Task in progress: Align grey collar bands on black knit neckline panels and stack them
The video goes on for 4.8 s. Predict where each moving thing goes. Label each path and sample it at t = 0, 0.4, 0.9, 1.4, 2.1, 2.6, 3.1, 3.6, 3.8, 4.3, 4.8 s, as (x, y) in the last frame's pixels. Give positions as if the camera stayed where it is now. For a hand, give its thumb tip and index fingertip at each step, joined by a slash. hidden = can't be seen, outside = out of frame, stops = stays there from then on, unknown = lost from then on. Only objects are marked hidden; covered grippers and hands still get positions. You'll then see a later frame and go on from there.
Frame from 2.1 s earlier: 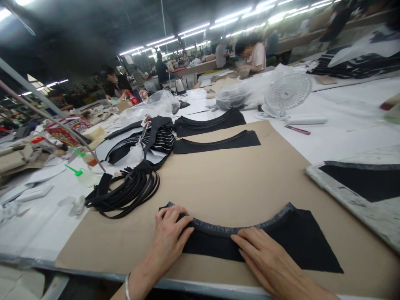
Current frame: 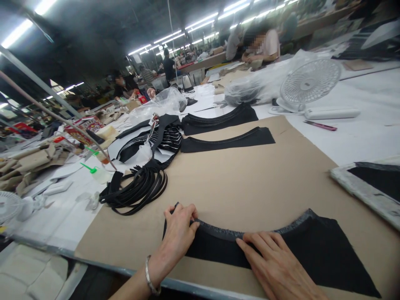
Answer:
black knit neckline panel: (245, 253) (254, 253) (255, 253) (248, 249) (248, 244) (244, 246) (239, 248) (246, 253) (245, 254) (246, 256) (248, 256)
dark grey curved collar band: (241, 238) (254, 237) (254, 237) (248, 233) (232, 229) (234, 233) (235, 237) (242, 239) stops
left hand: (194, 224)/(197, 221) (191, 226)/(195, 221) (191, 225)/(194, 221) (191, 225)/(194, 220) (193, 227)/(196, 228) (234, 160)/(231, 153) (194, 223)/(196, 226) (193, 229)/(193, 233) (196, 234)/(193, 237) (201, 242)/(200, 243) (209, 239)/(209, 243)
right hand: (254, 256)/(235, 243) (214, 229)/(201, 229) (212, 229)/(200, 225) (219, 238)/(207, 235) (241, 246)/(227, 240) unknown

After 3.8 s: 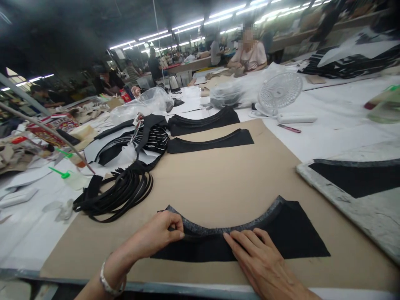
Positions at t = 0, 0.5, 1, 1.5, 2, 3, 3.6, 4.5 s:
black knit neckline panel: (227, 247) (228, 248) (231, 248) (232, 249) (240, 249) (239, 247) (242, 246) (243, 244)
dark grey curved collar band: (225, 232) (226, 234) (227, 234) (229, 235) (235, 235) (235, 233) (238, 232) (233, 231)
left hand: (182, 233)/(179, 236) (187, 240)/(186, 242) (195, 236)/(195, 241) (199, 232)/(196, 238) (197, 231)/(194, 236) (196, 227)/(194, 233) stops
right hand: (241, 250)/(224, 236) (242, 252)/(227, 239) (244, 253)/(228, 239) (247, 251)/(235, 238) (263, 251)/(250, 240) (264, 250)/(239, 237) (250, 245)/(236, 236) (226, 253)/(218, 237)

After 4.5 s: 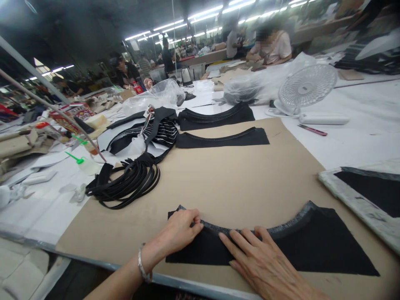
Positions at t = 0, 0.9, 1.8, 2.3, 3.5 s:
dark grey curved collar band: (240, 234) (258, 232) stops
left hand: (200, 223)/(198, 228) (196, 226)/(193, 225) (179, 217)/(178, 219) (176, 216)/(176, 219) (173, 217)/(177, 219)
right hand: (231, 255)/(223, 238) (222, 247)/(216, 237) (222, 246)/(215, 237) (221, 245)/(215, 236) (225, 244)/(213, 233)

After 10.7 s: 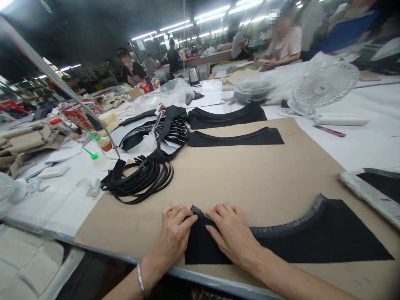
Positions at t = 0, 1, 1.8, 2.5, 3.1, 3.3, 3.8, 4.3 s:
left hand: (189, 220)/(200, 219) (190, 229)/(201, 219) (190, 231)/(199, 221) (187, 231)/(199, 222) stops
right hand: (209, 226)/(206, 221) (212, 220)/(199, 216) (217, 223)/(199, 216) (213, 224)/(197, 216) (213, 221)/(196, 214) (209, 222)/(194, 216) (207, 219)/(192, 215) (204, 220)/(192, 215)

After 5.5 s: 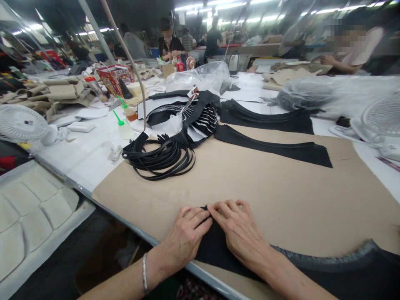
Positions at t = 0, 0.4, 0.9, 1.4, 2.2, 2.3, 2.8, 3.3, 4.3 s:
black knit neckline panel: (295, 276) (301, 277) (300, 277) (290, 269) (291, 271) (291, 271) (288, 269) (289, 269) (298, 274)
dark grey curved collar band: (285, 255) (301, 261) (312, 263) (290, 254) (296, 255) (296, 255) (305, 255) (307, 256) (321, 259)
left hand: (203, 229)/(216, 220) (202, 230)/(216, 222) (201, 230)/(216, 223) (207, 223)/(214, 223) (211, 228)/(224, 226) (211, 228)/(223, 227) (230, 233)/(245, 236) (235, 234)/(251, 243) (239, 252)/(257, 241)
right hand: (222, 219)/(208, 211) (225, 217)/(209, 208) (235, 217)/(219, 202) (234, 237)/(232, 226) (242, 242)/(242, 235) (244, 243)/(243, 236) (256, 246)/(250, 240) (260, 246)/(255, 246) (271, 253)/(269, 261)

